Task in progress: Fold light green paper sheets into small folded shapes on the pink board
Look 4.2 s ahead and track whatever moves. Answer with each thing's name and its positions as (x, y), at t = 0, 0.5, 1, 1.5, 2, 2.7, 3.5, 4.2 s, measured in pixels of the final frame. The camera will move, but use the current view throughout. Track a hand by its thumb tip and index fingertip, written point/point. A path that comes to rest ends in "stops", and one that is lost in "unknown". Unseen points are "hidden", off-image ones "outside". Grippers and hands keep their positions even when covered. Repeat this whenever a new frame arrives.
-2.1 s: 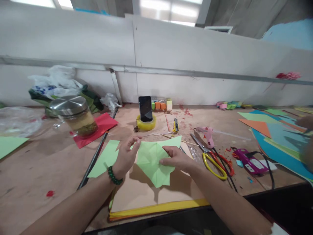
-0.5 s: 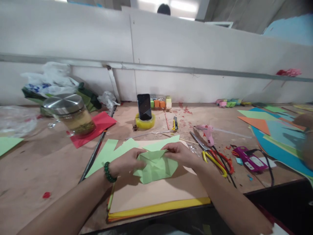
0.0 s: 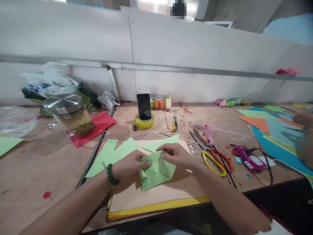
creased light green origami paper: (156, 170) (156, 170) (155, 171) (156, 165) (157, 153) (156, 154) (157, 159) (155, 162)
left hand: (154, 166)/(151, 170) (152, 165)/(145, 168) (153, 163)/(145, 168) (151, 157)/(150, 166) (143, 155)/(153, 152) (146, 153)/(148, 155) (148, 158)/(150, 156) (153, 153)/(153, 159)
right hand: (161, 156)/(156, 154) (159, 161)/(160, 162) (165, 159)/(155, 158) (165, 152)/(158, 145) (166, 149)/(163, 149) (163, 148)/(165, 146) (160, 151)/(159, 151) (159, 151)/(158, 149)

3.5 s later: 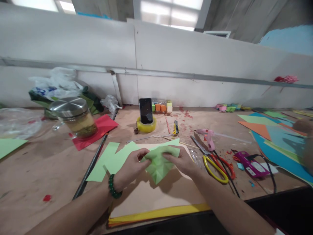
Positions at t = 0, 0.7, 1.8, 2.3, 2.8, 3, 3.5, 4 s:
creased light green origami paper: (159, 163) (157, 167) (157, 172) (155, 172) (155, 175) (158, 171) (160, 166) (159, 166)
left hand: (150, 162)/(152, 160) (155, 157)/(155, 163) (150, 165)/(153, 165) (150, 165)/(152, 165) (151, 167)/(155, 170) (150, 166)/(153, 169) stops
right hand: (162, 155)/(161, 155) (162, 155)/(160, 153) (164, 161)/(163, 161) (171, 160)/(160, 159) (170, 160)/(162, 165) (169, 161)/(160, 153) (169, 162)/(161, 166) (171, 163)/(159, 167)

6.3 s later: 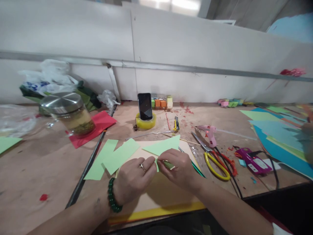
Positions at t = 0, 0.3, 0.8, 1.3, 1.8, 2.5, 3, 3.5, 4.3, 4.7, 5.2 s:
creased light green origami paper: (159, 165) (159, 164) (160, 161) (158, 166) (156, 178) (157, 176) (159, 181) (164, 178) (162, 184) (160, 183) (157, 180)
left hand: (152, 166)/(155, 166) (152, 164)/(154, 167) (149, 163)/(153, 165) (146, 165)/(153, 162) (158, 181)/(167, 156) (158, 172)/(167, 160) (163, 170)/(165, 166) (163, 170)/(161, 166) (159, 161)/(155, 171) (156, 166)/(156, 166) (155, 161)/(151, 161)
right hand: (159, 160)/(158, 165) (159, 160)/(156, 162) (163, 159)/(158, 154) (157, 168)/(152, 157) (164, 159)/(158, 150) (164, 161)/(160, 150) (165, 161)/(159, 164) (165, 157)/(161, 162) (159, 159)/(159, 163) (158, 157)/(158, 162) (160, 158)/(162, 156)

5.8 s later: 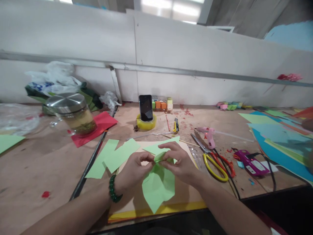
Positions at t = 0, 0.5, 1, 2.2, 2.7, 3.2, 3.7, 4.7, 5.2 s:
creased light green origami paper: (158, 182) (157, 185) (158, 198) (156, 173) (157, 175) (158, 169) (157, 169) (160, 176) (159, 172)
left hand: (154, 163)/(157, 165) (153, 167)/(156, 169) (152, 175)/(158, 178) (150, 157)/(150, 160) (149, 159)/(150, 163) (150, 157)/(151, 161) (149, 156)/(149, 160) (150, 162)/(149, 167) (147, 160)/(156, 157)
right hand: (161, 160)/(163, 164) (162, 164)/(156, 149) (159, 170)/(149, 167) (159, 158)/(156, 159) (160, 157)/(160, 159) (160, 153)/(161, 151) (158, 155)/(153, 155) (160, 159)/(158, 160) (158, 161)/(156, 153)

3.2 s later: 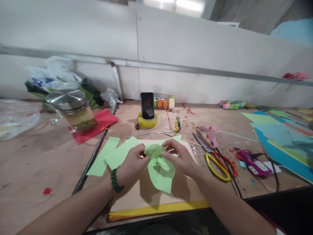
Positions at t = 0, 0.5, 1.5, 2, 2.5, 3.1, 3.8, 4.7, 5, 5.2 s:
creased light green origami paper: (159, 168) (158, 168) (162, 175) (160, 171) (161, 173) (161, 173) (162, 180) (156, 183) (157, 188) (157, 184)
left hand: (152, 155)/(152, 159) (150, 155)/(151, 159) (151, 161)/(151, 165) (148, 159)/(158, 156) (150, 161)/(159, 159) (150, 160)/(159, 159) (150, 165)/(155, 167) (149, 165)/(152, 172) stops
right hand: (162, 151)/(163, 149) (160, 154)/(154, 153) (161, 157)/(160, 158) (160, 159)/(157, 152) (162, 158)/(157, 159) (162, 157)/(161, 161) (163, 161)/(160, 164) (159, 161)/(159, 163) (156, 164)/(156, 167) (161, 153)/(158, 162)

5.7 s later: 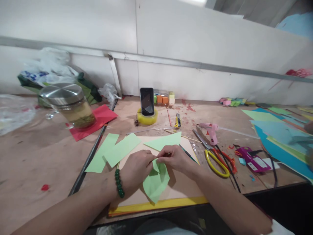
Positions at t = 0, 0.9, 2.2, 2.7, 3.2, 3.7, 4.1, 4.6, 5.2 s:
creased light green origami paper: (156, 180) (157, 178) (157, 176) (159, 152) (156, 151) (157, 156) (160, 151) (159, 157) (158, 157)
left hand: (152, 161)/(154, 167) (153, 166)/(163, 154) (157, 149)/(162, 142) (144, 141)/(161, 139) (163, 161)/(163, 150) (154, 160)/(154, 165) (152, 154)/(152, 161) (149, 157)/(158, 158) (147, 152)/(157, 150)
right hand: (157, 161)/(157, 161) (159, 154)/(159, 159) (162, 157)/(159, 158) (167, 151)/(163, 148) (160, 151)/(165, 153) (159, 156)/(158, 142) (165, 150)/(164, 147) (164, 151)/(161, 147) (168, 154)/(161, 156)

